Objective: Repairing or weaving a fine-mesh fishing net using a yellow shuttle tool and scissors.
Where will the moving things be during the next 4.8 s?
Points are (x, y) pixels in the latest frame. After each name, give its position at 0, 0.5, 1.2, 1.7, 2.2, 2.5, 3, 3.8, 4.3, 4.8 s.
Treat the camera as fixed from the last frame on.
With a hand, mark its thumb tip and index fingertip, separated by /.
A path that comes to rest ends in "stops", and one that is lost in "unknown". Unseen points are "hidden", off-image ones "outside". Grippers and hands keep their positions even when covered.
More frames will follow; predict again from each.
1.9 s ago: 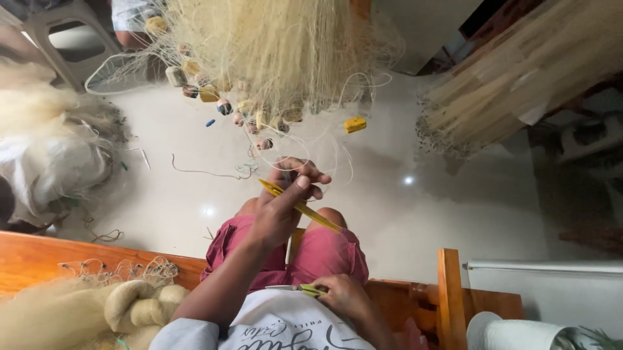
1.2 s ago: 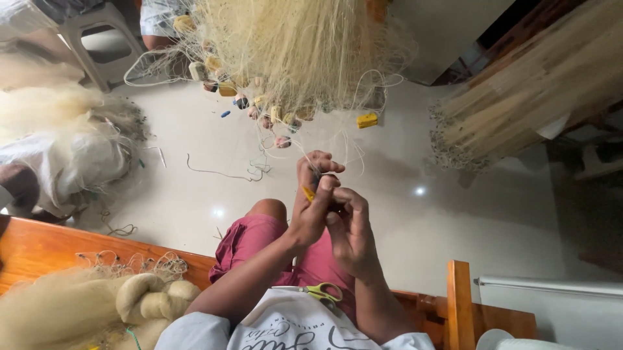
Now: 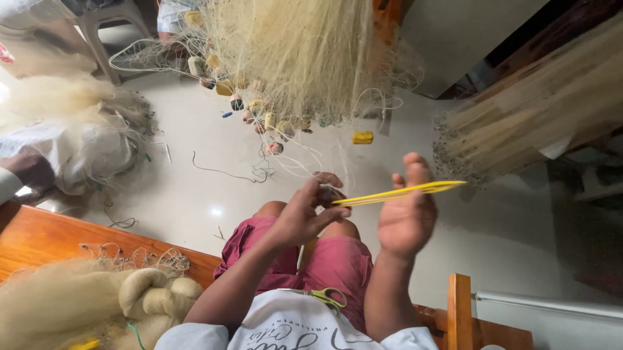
yellow netting shuttle: (399, 193) (470, 214) (420, 216) (411, 162) (467, 166) (471, 170) (477, 173) (474, 177) (488, 188) (470, 178)
fine-mesh fishing net with floats: (284, 60) (295, 65) (309, 67) (314, 70) (309, 72) (316, 71) (322, 74) (331, 73) (330, 68) (318, 64)
yellow net float: (362, 138) (362, 138) (362, 138) (409, 145) (473, 146) (478, 149) (494, 147) (517, 149) (549, 153) (531, 157)
left hand: (346, 212)/(340, 184) (302, 195)/(292, 178) (299, 193)/(294, 175) (328, 190)/(337, 169) (348, 201)/(331, 161) (353, 206)/(333, 165) (345, 196)/(324, 155) (382, 181)/(407, 155) (447, 90)/(447, 61) (388, 85)/(389, 85)
right hand: (419, 194)/(416, 164) (502, 220)/(496, 199) (430, 204)/(420, 207) (450, 165)/(429, 116) (487, 154)/(501, 133) (487, 156)/(505, 136) (480, 160)/(508, 135) (464, 175)/(514, 147) (475, 186)/(535, 166) (462, 178)/(523, 168)

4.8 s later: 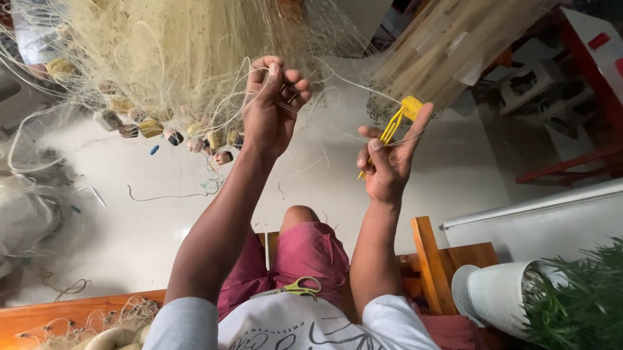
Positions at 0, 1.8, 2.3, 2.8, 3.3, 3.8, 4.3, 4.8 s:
yellow netting shuttle: (386, 136) (297, 244) (311, 282) (350, 211) (321, 125) (312, 118) (310, 113) (315, 108)
green-handled scissors: (292, 288) (292, 288) (289, 288) (331, 212) (295, 111) (284, 103) (280, 100) (278, 94)
fine-mesh fishing net with floats: (190, 63) (170, 50) (162, 59) (164, 68) (166, 71) (163, 75) (161, 72) (156, 65)
yellow net float: (412, 108) (261, 148) stops
left hand: (275, 66)/(276, 65) (189, 55)/(193, 62) (241, 80)/(224, 85) (243, 86)/(222, 91) (246, 86)/(221, 91) (247, 87)/(225, 93) (247, 87)/(222, 92) (218, 83)/(210, 87)
right hand: (377, 139)/(429, 112) (306, 247)/(309, 251) (301, 287)/(302, 290) (340, 227)/(334, 201) (319, 135)/(318, 99) (320, 131)/(311, 95) (317, 124)/(306, 90) (307, 118)/(309, 82)

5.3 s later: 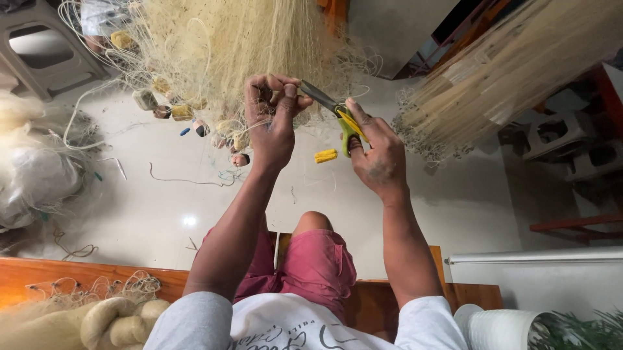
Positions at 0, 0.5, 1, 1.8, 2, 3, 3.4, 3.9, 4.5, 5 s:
yellow netting shuttle: (352, 125) (350, 121) (365, 157) (307, 272) (338, 203) (400, 63) (427, 71) (458, 66) (499, 59) (497, 54)
green-handled scissors: (339, 110) (337, 106) (352, 148) (300, 289) stops
fine-mesh fishing net with floats: (232, 58) (226, 57) (228, 57) (258, 51) (260, 48) (240, 67) (247, 67) (249, 62) (245, 60) (241, 59)
left hand: (289, 86)/(281, 89) (291, 88)/(282, 88) (291, 86)/(285, 72) (252, 69)/(260, 75) (258, 67)/(259, 67) (294, 102)/(265, 93) (288, 98)/(258, 92) (285, 93)/(255, 87) (285, 95)/(259, 88) (281, 98)/(254, 90)
right hand: (347, 133)/(351, 102) (348, 128)/(350, 97) (359, 169)/(358, 140) (311, 281)/(300, 273) (336, 217)/(334, 211) (462, 35)/(464, 25) (464, 38)/(452, 50) (499, 23)/(491, 52) (561, 9)/(548, 33) outside/(539, 9)

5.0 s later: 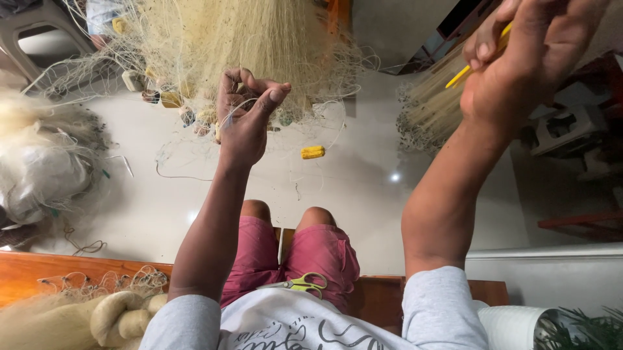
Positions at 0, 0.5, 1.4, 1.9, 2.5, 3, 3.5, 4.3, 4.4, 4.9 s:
yellow netting shuttle: (492, 44) (323, 78) (325, 66) (339, 61) (306, 66) (330, 47) (345, 44) (310, 53) stops
fine-mesh fishing net with floats: (238, 53) (232, 51) (238, 55) (232, 56) (221, 55) (218, 44) (232, 37) (231, 57) (231, 56) (224, 58)
left hand: (278, 92)/(252, 85) (284, 90)/(258, 87) (283, 87)/(259, 83) (278, 87)/(255, 83) (267, 80)/(250, 77) (250, 66)/(249, 62) (243, 49)/(235, 53) (281, 76)/(264, 82) stops
right hand: outside (303, 97)/(304, 61) (306, 75)/(313, 74) (316, 70)/(325, 77) (287, 76)/(293, 78) (306, 54)/(311, 64) (320, 52)/(324, 60) (297, 67)/(301, 78) stops

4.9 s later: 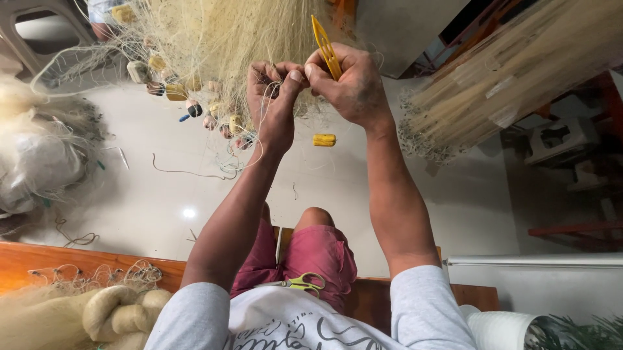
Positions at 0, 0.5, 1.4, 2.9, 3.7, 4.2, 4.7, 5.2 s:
yellow netting shuttle: (327, 51) (330, 51) (309, 59) (386, 100) (336, 156) (340, 144) (314, 74) (429, 89)
fine-mesh fishing net with floats: (238, 53) (242, 54) (246, 47) (247, 51) (252, 55) (244, 54) (239, 51) (243, 60)
left hand: (297, 73)/(275, 80) (297, 71)/(275, 80) (299, 68)/(274, 69) (299, 70)/(271, 76) (304, 75)/(278, 77) (288, 82)/(270, 75) (255, 65)/(268, 72) (268, 77)/(279, 83)
right hand: (308, 66)/(311, 78) (308, 65)/(314, 77) (324, 44)/(312, 36) (386, 105)/(379, 91) (327, 160)/(334, 179) (345, 152)/(334, 151) (322, 69)/(323, 66) (403, 93)/(383, 80)

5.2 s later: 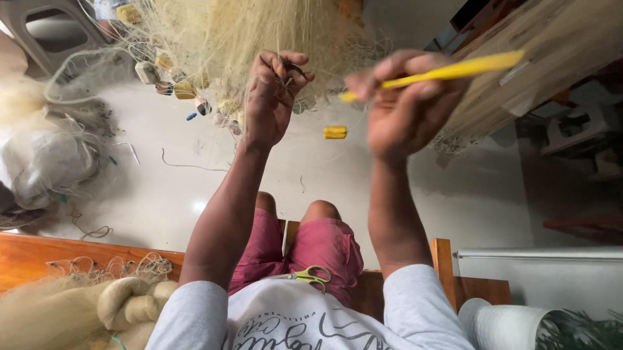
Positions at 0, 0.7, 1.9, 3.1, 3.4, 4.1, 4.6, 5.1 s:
yellow netting shuttle: (433, 75) (429, 64) (310, 57) (436, 93) (428, 85) (314, 45) (361, 63) (411, 81)
fine-mesh fishing net with floats: (241, 51) (254, 46) (233, 44) (255, 48) (254, 48) (238, 50) (242, 51) (250, 53)
left hand: (267, 68)/(279, 73) (302, 71)/(277, 69) (242, 41)/(284, 49) (300, 63)/(277, 65) (292, 50)/(269, 58) (295, 60)/(285, 67) (314, 62)/(304, 69) (295, 63)/(286, 69)
right hand: (405, 79)/(385, 67) (384, 73)/(359, 70) (316, 53)/(318, 48) (404, 105)/(383, 95) (401, 76)/(390, 80) (325, 53)/(320, 71) (331, 4)/(329, 22) (406, 102)/(401, 106)

